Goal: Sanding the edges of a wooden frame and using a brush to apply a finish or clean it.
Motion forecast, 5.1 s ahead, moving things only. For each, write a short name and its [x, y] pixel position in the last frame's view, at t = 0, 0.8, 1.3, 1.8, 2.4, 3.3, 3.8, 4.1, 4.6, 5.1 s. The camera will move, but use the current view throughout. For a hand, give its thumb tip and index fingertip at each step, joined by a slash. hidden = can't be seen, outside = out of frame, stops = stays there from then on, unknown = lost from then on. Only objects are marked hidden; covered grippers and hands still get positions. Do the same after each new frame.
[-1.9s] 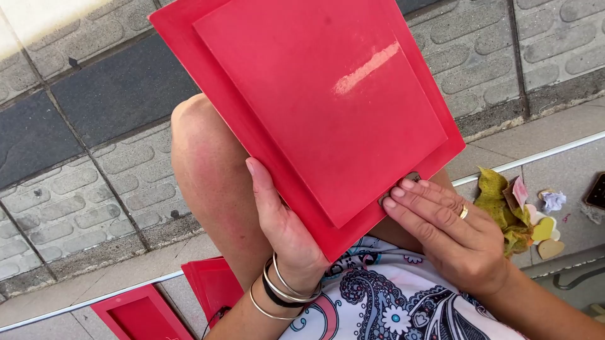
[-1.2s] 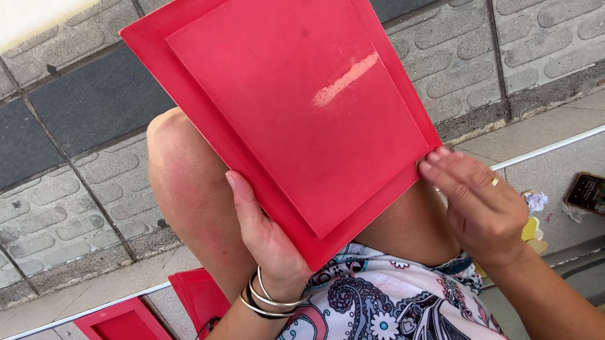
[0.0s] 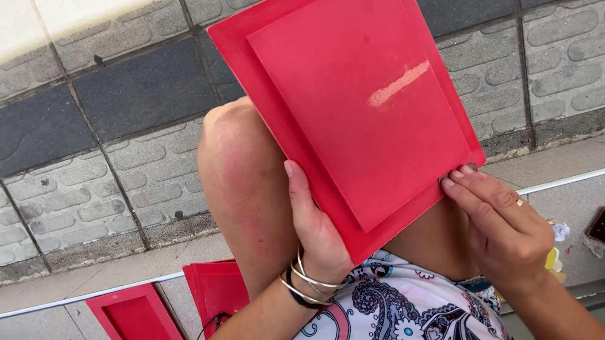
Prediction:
small folded dark sandpaper: [458, 177] [400, 215] [400, 210] [406, 204] [399, 213] [383, 225] [410, 204] [413, 200] [397, 221] [389, 223]
left hand: [291, 171]/[333, 137] [294, 169]/[336, 127] [293, 166]/[336, 127] [293, 168]/[339, 128] [292, 167]/[337, 123] [290, 165]/[335, 128] stops
right hand: [464, 193]/[449, 182] [392, 259]/[386, 231] [392, 251]/[380, 230] [404, 236]/[390, 224] [395, 248]/[390, 238] [374, 275]/[366, 260] [404, 232]/[402, 229] [408, 228]/[404, 226] [392, 268]/[384, 253] [381, 275]/[372, 258]

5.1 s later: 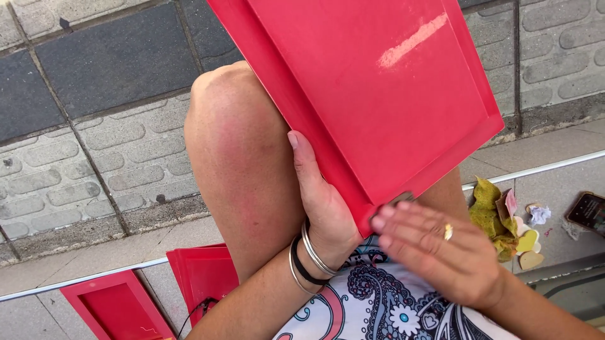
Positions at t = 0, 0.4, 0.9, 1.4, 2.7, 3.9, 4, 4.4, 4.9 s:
red wooden frame with a pale streak: [359, 68] [360, 111] [370, 94] [377, 87] [379, 76] [377, 77] stops
small folded dark sandpaper: [395, 205] [465, 209] [425, 190] [392, 208] [402, 191] [394, 198] [380, 215] [399, 201] [385, 212]
left hand: [292, 143]/[339, 106] [275, 152]/[319, 122] [323, 92]/[271, 62] [349, 83]/[305, 10] [351, 68]/[309, 26] [349, 67]/[309, 28] [348, 63]/[309, 27] [345, 62]/[309, 29] [342, 70]/[310, 10]
right hand: [386, 257]/[377, 241] [476, 238]/[478, 234] [436, 214]/[427, 202] [392, 239]/[385, 224] [393, 224]/[381, 213] [384, 241]/[374, 228] [378, 254]/[367, 240] [396, 238]/[382, 226] [387, 247]/[375, 231]

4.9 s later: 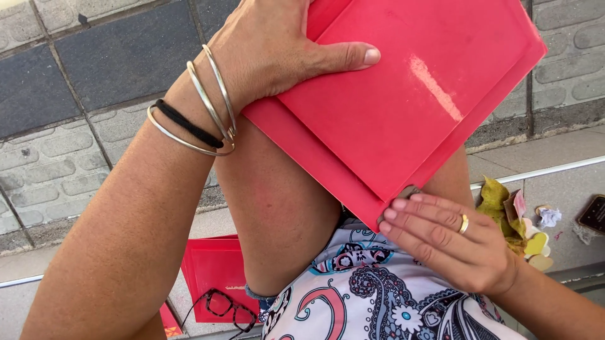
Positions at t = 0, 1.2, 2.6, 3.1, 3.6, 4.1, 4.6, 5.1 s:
red wooden frame with a pale streak: [397, 64] [399, 68] [387, 95] [354, 101] [347, 81] [369, 100] [364, 104] [364, 103]
small folded dark sandpaper: [402, 200] [434, 169] hidden hidden [417, 131] [477, 112] [485, 106] [469, 121]
left hand: [366, 54]/outside [364, 64]/outside [339, 98]/[308, 65] [328, 108]/[289, 90] [318, 88]/[285, 70] [341, 91]/[299, 64] [337, 102]/[297, 71] [332, 104]/[295, 73]
right hand: [403, 235]/[391, 218] [437, 206]/[418, 191] unknown

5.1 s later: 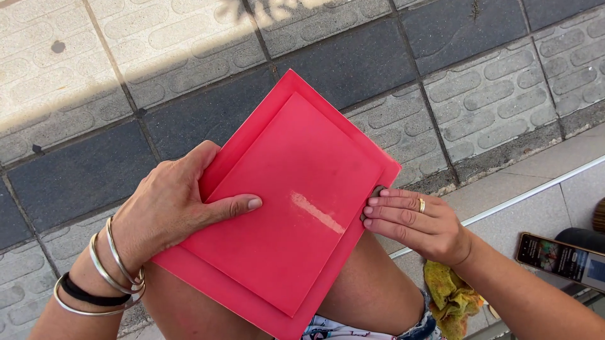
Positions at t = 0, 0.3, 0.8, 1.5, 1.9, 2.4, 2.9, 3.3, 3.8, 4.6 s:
red wooden frame with a pale streak: [282, 200] [281, 201] [287, 204] [287, 205] [287, 203] [283, 160] [242, 150] [247, 168] [245, 172] [244, 156]
small folded dark sandpaper: [372, 199] [380, 191] [388, 188] [395, 179] [379, 207] [405, 144] [387, 202] [364, 179] [293, 38] [364, 156]
left hand: [253, 207]/[220, 185] [253, 210]/[217, 187] [254, 211]/[219, 187] [255, 213]/[222, 184] [253, 212]/[219, 186] [248, 211]/[218, 191] [234, 206]/[199, 203] [231, 223]/[207, 219] [231, 227]/[202, 220] [238, 220]/[208, 217]
right hand: [379, 221]/[370, 217] [387, 210]/[378, 210] [388, 210]/[379, 208] [390, 204]/[383, 207] [382, 231]/[374, 228] [422, 146]/[415, 122] [392, 216]/[386, 188] [376, 194]/[365, 175] [304, 56]/[291, 26] [375, 169]/[368, 147]

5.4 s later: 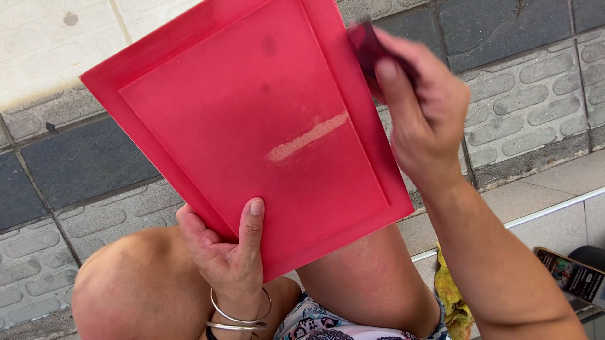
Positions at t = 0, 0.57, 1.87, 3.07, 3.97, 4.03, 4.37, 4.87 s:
red wooden frame with a pale streak: [257, 127] [272, 146] [260, 120] [255, 172] [253, 194] [255, 191] [254, 190] [254, 187]
small folded dark sandpaper: [372, 55] [382, 106] [373, 26] [371, 21] [351, 73] [361, 95] [402, 202] [353, 81]
left hand: [255, 206]/[217, 199] [258, 206]/[225, 197] [258, 198]/[221, 190] [362, 297]/[351, 272] [192, 230]/[154, 222] [191, 228]/[153, 221] stops
right hand: [378, 68]/[373, 32] [390, 120]/[384, 91] [379, 39]/[373, 14] [370, 71]/[373, 25] [358, 93]/[344, 76] [366, 116]/[355, 92] [408, 221]/[401, 195] [357, 103]/[351, 75]

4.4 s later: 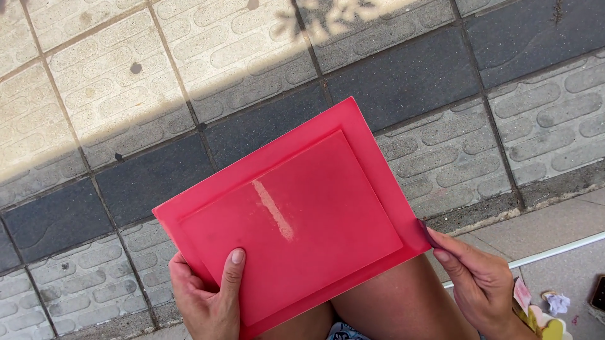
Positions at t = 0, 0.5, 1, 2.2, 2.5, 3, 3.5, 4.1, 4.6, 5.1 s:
red wooden frame with a pale streak: [288, 222] [288, 219] [288, 225] [279, 214] [271, 214] [265, 214] stops
small folded dark sandpaper: [429, 234] [379, 129] [409, 189] [428, 224] [422, 234] [416, 227] [417, 223] [389, 231] [403, 218] [395, 230]
left hand: [237, 257]/[205, 248] [237, 256]/[203, 247] [237, 257]/[203, 247] [233, 253]/[195, 244] [233, 249]/[195, 242] [234, 246]/[194, 240] [233, 246]/[192, 239] [233, 268]/[188, 266] stops
right hand: [436, 253]/[429, 228] [384, 148]/[377, 124] [413, 202]/[408, 181] [422, 247]/[408, 242] [415, 245]/[408, 244] [413, 242]/[406, 243] [414, 245]/[409, 248] [383, 259]/[379, 254] [391, 244]/[389, 246] [390, 257]/[385, 255]

